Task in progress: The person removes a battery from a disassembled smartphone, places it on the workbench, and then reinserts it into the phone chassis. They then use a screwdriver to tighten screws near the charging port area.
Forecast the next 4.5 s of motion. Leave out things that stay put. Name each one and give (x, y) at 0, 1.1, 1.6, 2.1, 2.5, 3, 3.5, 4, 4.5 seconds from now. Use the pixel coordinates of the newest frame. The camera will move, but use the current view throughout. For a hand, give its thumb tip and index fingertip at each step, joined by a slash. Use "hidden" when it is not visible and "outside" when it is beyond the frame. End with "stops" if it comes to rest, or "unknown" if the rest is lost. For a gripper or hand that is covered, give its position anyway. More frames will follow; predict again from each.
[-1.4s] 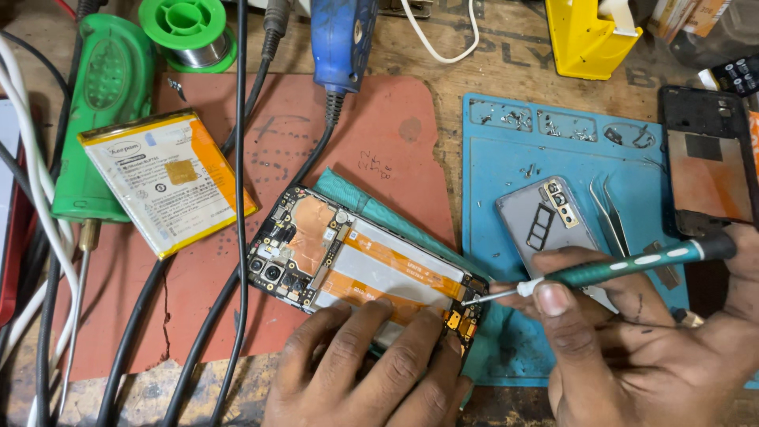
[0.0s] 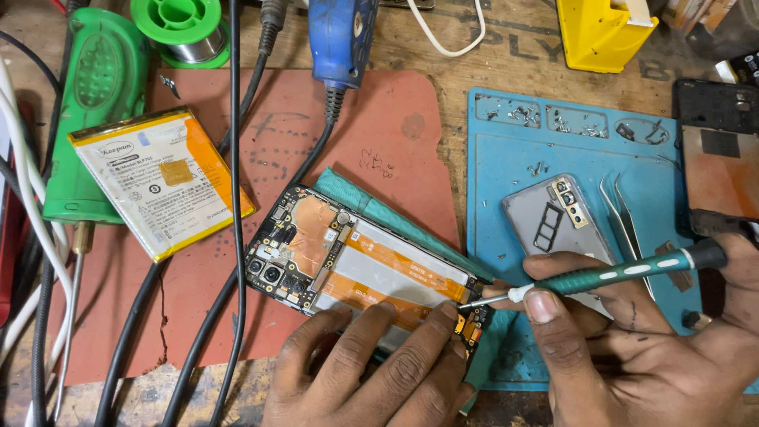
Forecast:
green precision screwdriver: (602, 275) (552, 323) (598, 340) (591, 336) (586, 333) (580, 329) (546, 312) (559, 324) (586, 321)
left hand: (469, 382)/(449, 349) outside/(453, 354) outside/(457, 351) (417, 384)/(434, 352) outside/(472, 356) outside/(473, 353) outside/(464, 352) outside/(465, 357) outside/(464, 359)
right hand: (547, 291)/(715, 223) (595, 337)/(545, 309) (543, 370)/(620, 290) (551, 370)/(708, 328) (524, 362)/(629, 315) (525, 360)/(631, 281) (527, 350)/(596, 302) (528, 341)/(620, 269) (522, 336)/(636, 265)

